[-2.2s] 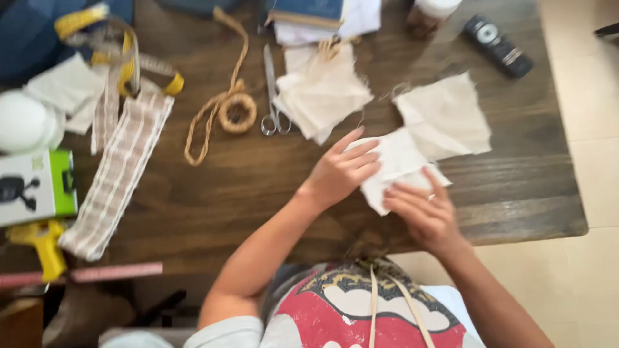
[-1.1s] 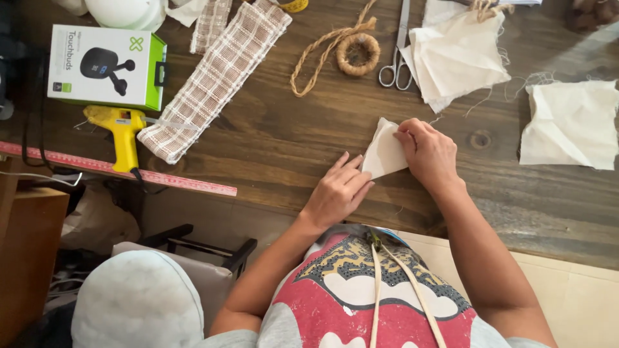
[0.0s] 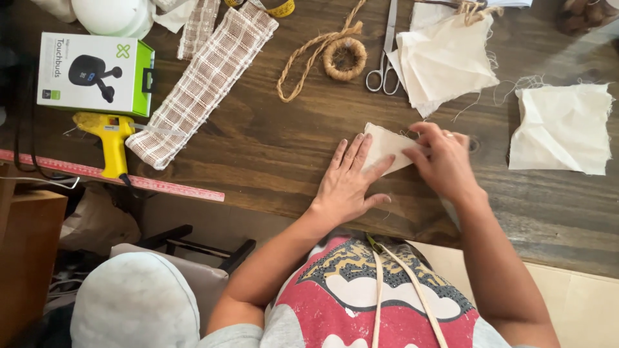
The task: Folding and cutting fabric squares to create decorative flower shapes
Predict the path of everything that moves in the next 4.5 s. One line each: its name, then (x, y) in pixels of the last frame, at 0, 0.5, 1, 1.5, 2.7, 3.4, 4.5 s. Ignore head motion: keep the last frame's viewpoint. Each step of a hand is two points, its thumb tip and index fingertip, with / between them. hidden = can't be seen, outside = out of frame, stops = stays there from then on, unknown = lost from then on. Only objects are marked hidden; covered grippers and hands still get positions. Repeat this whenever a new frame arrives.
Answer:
cream fabric square: (383, 151) (390, 150) (388, 152) (388, 158) (403, 150) stops
left hand: (393, 202)/(394, 156) (400, 210)/(397, 157) (363, 171)/(376, 145) (374, 199)/(375, 156) (384, 150)/(379, 142) (391, 148)/(379, 139) (391, 146)/(378, 138)
right hand: (406, 153)/(412, 129) (406, 160)/(402, 152) (365, 205)/(385, 158) (378, 201)/(378, 173) (412, 159)/(415, 163) (415, 156)/(418, 165) (411, 155)/(420, 146)

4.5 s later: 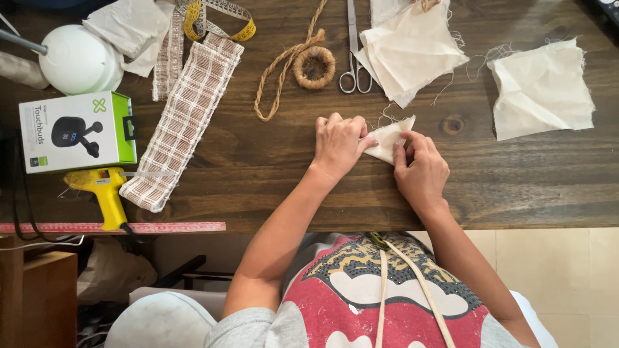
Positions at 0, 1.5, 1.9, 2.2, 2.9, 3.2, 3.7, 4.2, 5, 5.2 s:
cream fabric square: (389, 140) (389, 140) (388, 141) (387, 140) (378, 143) (378, 144) (379, 141) (380, 143) (374, 150) (374, 151)
left hand: (376, 142)/(361, 137) (371, 141)/(373, 136) (369, 140)/(374, 130) (369, 145)/(372, 137) (360, 147)/(366, 143) (355, 154)/(364, 147) (367, 152)/(371, 151) (368, 146)/(368, 143) (361, 169)/(360, 158) (362, 183)/(356, 162)
right hand: (396, 146)/(403, 136) (394, 152)/(388, 148) (395, 161)/(387, 153) (388, 168)/(377, 155) (365, 196)/(373, 162) (365, 192)/(373, 162) (369, 169)/(377, 171) (380, 172)/(383, 169) stops

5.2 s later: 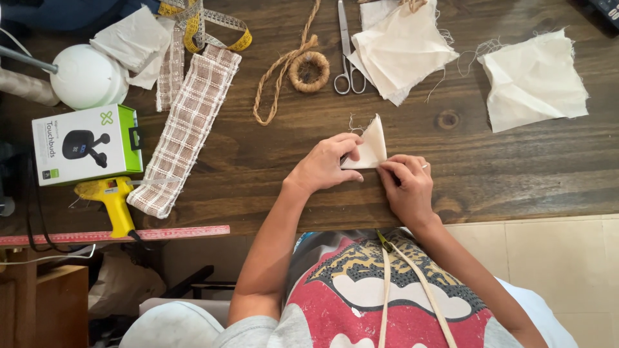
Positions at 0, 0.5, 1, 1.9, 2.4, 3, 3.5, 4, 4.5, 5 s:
left hand: (361, 180)/(354, 159) (362, 173)/(357, 126) (352, 161)/(350, 161) (354, 146)/(343, 148) (358, 152)/(344, 149) (366, 154)/(383, 135) (372, 145)/(387, 134) (368, 151)/(376, 138) (364, 177)/(365, 165) (371, 150)/(362, 131)
right hand: (381, 167)/(383, 167) (383, 165)/(386, 156) (386, 170)/(384, 168) (383, 152)/(386, 151) (382, 154)/(382, 143) (381, 158)/(386, 138) (361, 169)/(359, 158) (374, 162)/(374, 160) (377, 166)/(378, 163) (379, 151)/(383, 149)

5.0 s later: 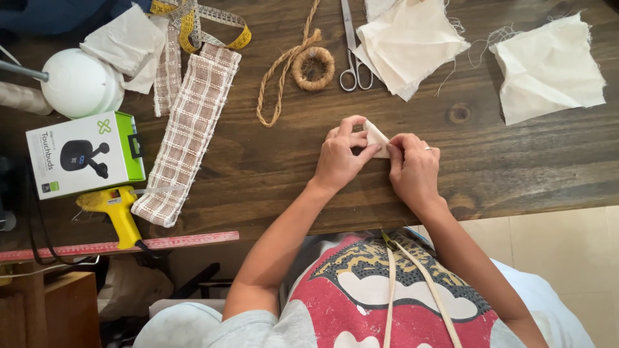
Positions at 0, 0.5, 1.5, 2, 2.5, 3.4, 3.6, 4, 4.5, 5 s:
cream fabric square: (374, 141) (378, 142) (374, 138) (373, 139) (396, 129) (309, 115) (300, 106) (347, 112) (398, 142) (397, 145)
large silver scissors: (351, 45) (351, 45) (351, 45) (351, 45) (351, 45) (351, 45) (353, 45) (404, 191) (477, 180) (512, 158)
left hand: (381, 148)/(371, 128) (376, 145)/(364, 129) (372, 141)/(375, 133) (373, 142)/(357, 132) (389, 143)/(392, 153) (308, 117)/(316, 134) (299, 110)/(308, 122) (340, 119)/(350, 125) (396, 142)/(393, 157) (397, 145)/(396, 158)
right hand: (389, 147)/(393, 145) (398, 156)/(404, 153) (391, 150)/(395, 147) (387, 157)/(391, 146) (383, 160)/(388, 154) (340, 74)/(345, 61) (348, 87)/(350, 86) (399, 227)/(415, 212) (407, 209)/(439, 181) (413, 144)/(455, 157)

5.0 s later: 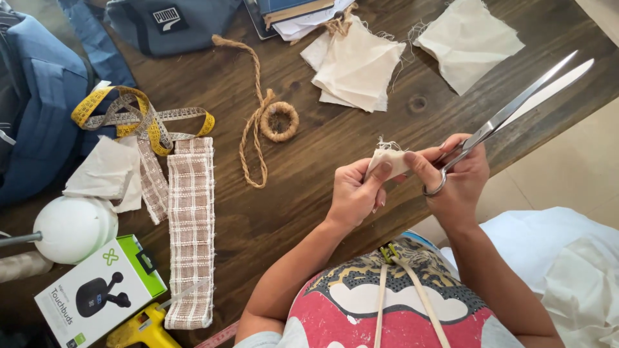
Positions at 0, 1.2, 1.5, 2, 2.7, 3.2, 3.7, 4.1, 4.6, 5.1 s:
cream fabric square: (391, 161) (392, 169) (397, 173) (404, 176) (406, 180) (393, 181) (392, 185) (392, 189) (395, 191) (391, 194)
large silver scissors: (488, 130) (413, 198) (418, 199) (419, 192) (418, 190) (422, 190) (413, 190) (416, 191) (416, 192) (422, 193)
left hand: (390, 161)/(395, 172) (391, 167)/(394, 177) (399, 174)/(399, 184) (405, 179)/(407, 186) (406, 184)/(407, 183) (395, 180)/(402, 183) (396, 185)/(403, 186) (397, 190)/(402, 190) (400, 193)/(403, 195) (397, 194)/(400, 198)
right hand: (403, 155)/(444, 150) (399, 241)/(406, 224) (404, 243)/(410, 218) (408, 240)/(427, 214) (406, 237)/(432, 204) (423, 238)/(434, 204) (424, 241)/(420, 204) (423, 236)/(437, 211) (422, 241)/(425, 203) (429, 236)/(441, 205)

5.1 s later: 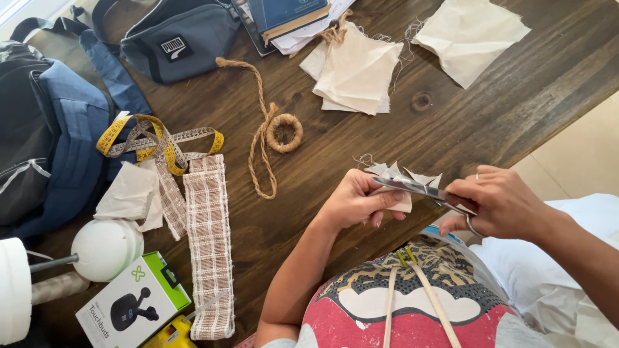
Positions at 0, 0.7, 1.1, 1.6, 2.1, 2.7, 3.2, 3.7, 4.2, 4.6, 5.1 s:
cream fabric square: (396, 197) (396, 200) (392, 183) (399, 202) (395, 197) (383, 166) (358, 159) (359, 171) (351, 195) (343, 187) (343, 190)
large silver scissors: (430, 192) (433, 190) (448, 178) (425, 195) (430, 184) (465, 136) (444, 142) (473, 182) (435, 153) (406, 181) (395, 191)
left hand: (401, 196)/(405, 200) (403, 202)/(410, 204) (398, 188)/(399, 190) (402, 202)/(408, 201) (400, 200)/(405, 204) (387, 163)/(383, 165) (371, 161)/(359, 160) (371, 168)/(359, 171) (376, 198)/(375, 190) (366, 186)/(366, 179) (368, 188)/(370, 181)
right hand: (441, 237)/(451, 203) (444, 232)/(456, 202) (450, 221)/(451, 210) (441, 240)/(442, 207) (440, 227)/(462, 202) (396, 180)/(420, 162) (386, 188)/(412, 169) (386, 184)/(430, 184) (380, 191)/(404, 186) (396, 239)/(407, 202) (390, 239)/(405, 198)

